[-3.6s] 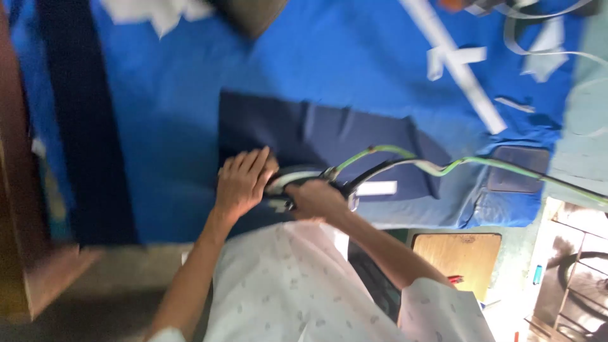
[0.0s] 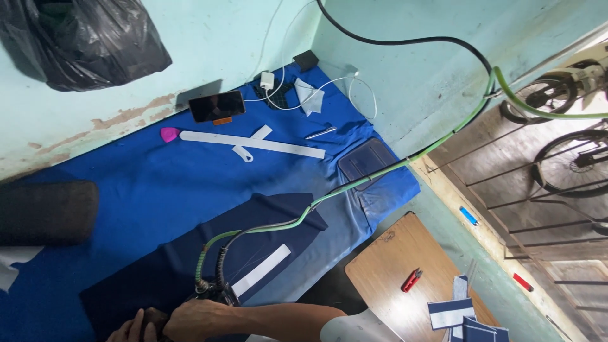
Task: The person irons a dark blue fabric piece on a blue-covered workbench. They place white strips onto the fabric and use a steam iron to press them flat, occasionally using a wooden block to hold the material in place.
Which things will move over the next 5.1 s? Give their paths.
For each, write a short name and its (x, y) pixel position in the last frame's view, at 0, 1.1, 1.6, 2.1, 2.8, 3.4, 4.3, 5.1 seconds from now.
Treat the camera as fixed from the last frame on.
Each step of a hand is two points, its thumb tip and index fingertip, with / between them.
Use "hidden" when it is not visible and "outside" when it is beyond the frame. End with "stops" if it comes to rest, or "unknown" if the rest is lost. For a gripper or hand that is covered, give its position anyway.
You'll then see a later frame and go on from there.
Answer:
steam iron: (207, 300) (191, 311) (188, 316) (183, 317) (205, 308) (189, 317) (246, 276) (241, 277)
brown wooden block: (152, 321) (79, 340) outside outside outside (63, 339) (145, 326) (146, 324)
left hand: (162, 318)/(150, 321) (105, 328)/(72, 321) (95, 330)/(64, 318) (88, 327)/(58, 315) (85, 325)/(57, 313) (97, 323)/(72, 308) (176, 312)/(160, 295) (175, 307)/(155, 293)
right hand: outside/(189, 341) outside/(180, 329) outside/(191, 332) outside/(185, 339) outside/(208, 333) outside/(190, 341) (250, 306)/(249, 294) (241, 306)/(242, 296)

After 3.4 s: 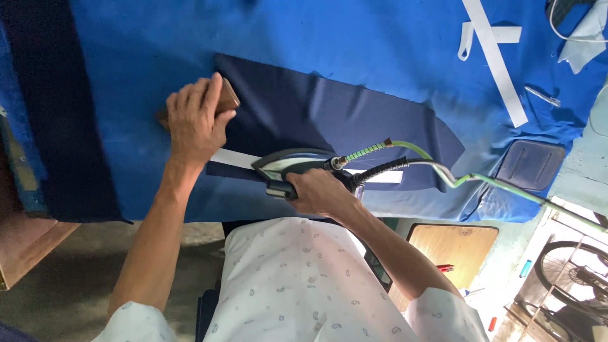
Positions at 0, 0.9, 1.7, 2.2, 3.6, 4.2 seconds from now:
steam iron: (304, 171) (363, 174) stops
brown wooden block: (204, 103) (272, 151) (277, 153) (289, 153) (295, 153) (290, 150)
left hand: (237, 112)/(225, 77) (300, 160)/(298, 133) (304, 157)/(302, 132) (310, 159)/(303, 131) (315, 160)/(305, 132) (310, 160)/(301, 131)
right hand: (291, 203)/(292, 191) (348, 202)/(354, 191) (347, 199)/(350, 190) (347, 191)/(347, 183) (346, 188)/(347, 183) (346, 188)/(348, 187)

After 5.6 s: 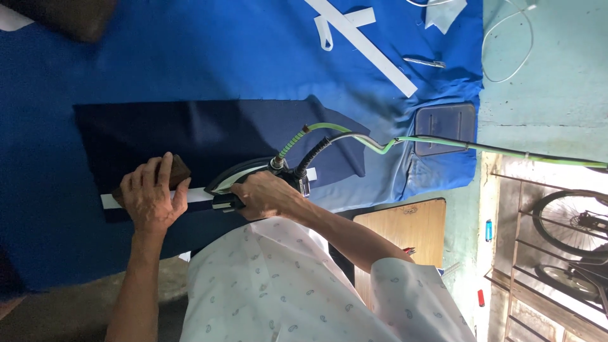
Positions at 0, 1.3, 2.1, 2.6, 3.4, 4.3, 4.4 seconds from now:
steam iron: (255, 182) (258, 186) (250, 189) (264, 187) (314, 176) (320, 177) (321, 177)
brown wooden block: (155, 181) (159, 177) (122, 168) (172, 179) (206, 165) (194, 120) (194, 120)
short white strip: (353, 19) (353, 19) (353, 19) (353, 19) (353, 19) (369, 15) (386, 8)
left hand: (192, 179)/(169, 154) (186, 177)/(171, 153) (154, 164)/(133, 139) (202, 187)/(201, 157) (240, 165)/(232, 138) (368, 13)/(368, 13) (387, 5)/(380, 9)
right hand: (237, 208)/(245, 202) (247, 208)/(250, 205) (239, 223)/(238, 209) (255, 218)/(258, 205) (304, 195)/(308, 187) (315, 197)/(310, 184) (316, 197)/(310, 185)

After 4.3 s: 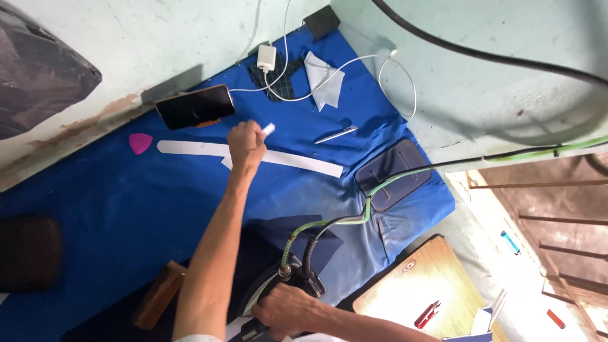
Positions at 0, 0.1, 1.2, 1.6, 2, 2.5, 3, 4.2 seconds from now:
short white strip: (263, 133) (265, 131) (291, 314) (293, 313) (284, 322) (274, 322) (275, 316) (258, 340)
left hand: (261, 134)/(259, 135) (262, 132)/(260, 136) outside outside outside outside outside outside
right hand: (279, 328)/(272, 314) (280, 328)/(271, 316) outside/(300, 318) outside/(301, 327) outside/(292, 336) outside outside/(269, 337) outside

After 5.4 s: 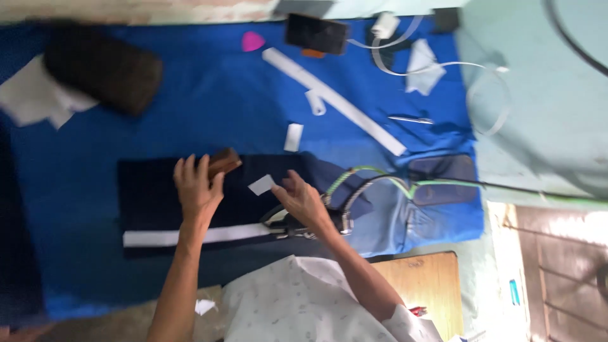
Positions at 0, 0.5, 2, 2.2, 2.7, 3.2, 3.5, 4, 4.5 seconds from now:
steam iron: (302, 220) (307, 219) (432, 212) (434, 209) stops
brown wooden block: (215, 166) (207, 165) (329, 206) (321, 204) (146, 200) stops
short white strip: (261, 185) (261, 185) (261, 185) (261, 185) (261, 185) (300, 209) (320, 221) stops
left hand: (220, 173)/(206, 156) (231, 168)/(218, 142) (346, 219)/(350, 200) (333, 221)/(345, 205) (248, 198)/(237, 196) (306, 213)/(307, 214) (305, 211)/(308, 208) (308, 239)/(317, 228) (308, 240)/(316, 226)
right hand: (274, 187)/(289, 174) (282, 247)/(296, 229) (425, 194)/(430, 207) (435, 192)/(438, 206) (439, 185)/(440, 199) (346, 217)/(343, 199) (330, 216)/(332, 216) stops

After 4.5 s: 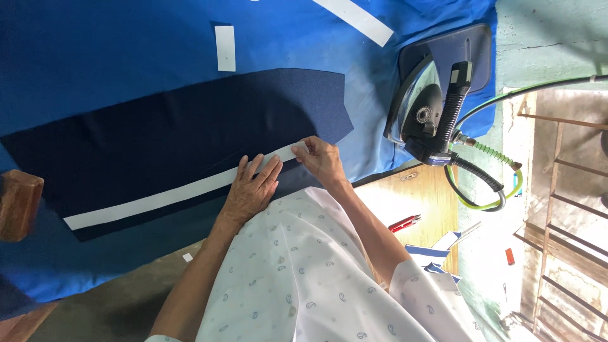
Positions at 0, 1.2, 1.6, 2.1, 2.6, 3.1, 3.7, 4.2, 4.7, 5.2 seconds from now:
steam iron: (426, 112) (426, 112) (426, 112) (426, 112) (426, 112) (426, 112) (426, 112) (426, 112) (427, 115) (347, 161)
right hand: (294, 148)/(299, 147) (303, 166)/(300, 156) (305, 164)/(301, 155) (302, 164)/(300, 153) (303, 164)/(298, 154) (305, 163)/(300, 153) (297, 164)/(292, 155) (396, 119)/(422, 104) (435, 83)/(437, 100) (327, 175)/(342, 158)

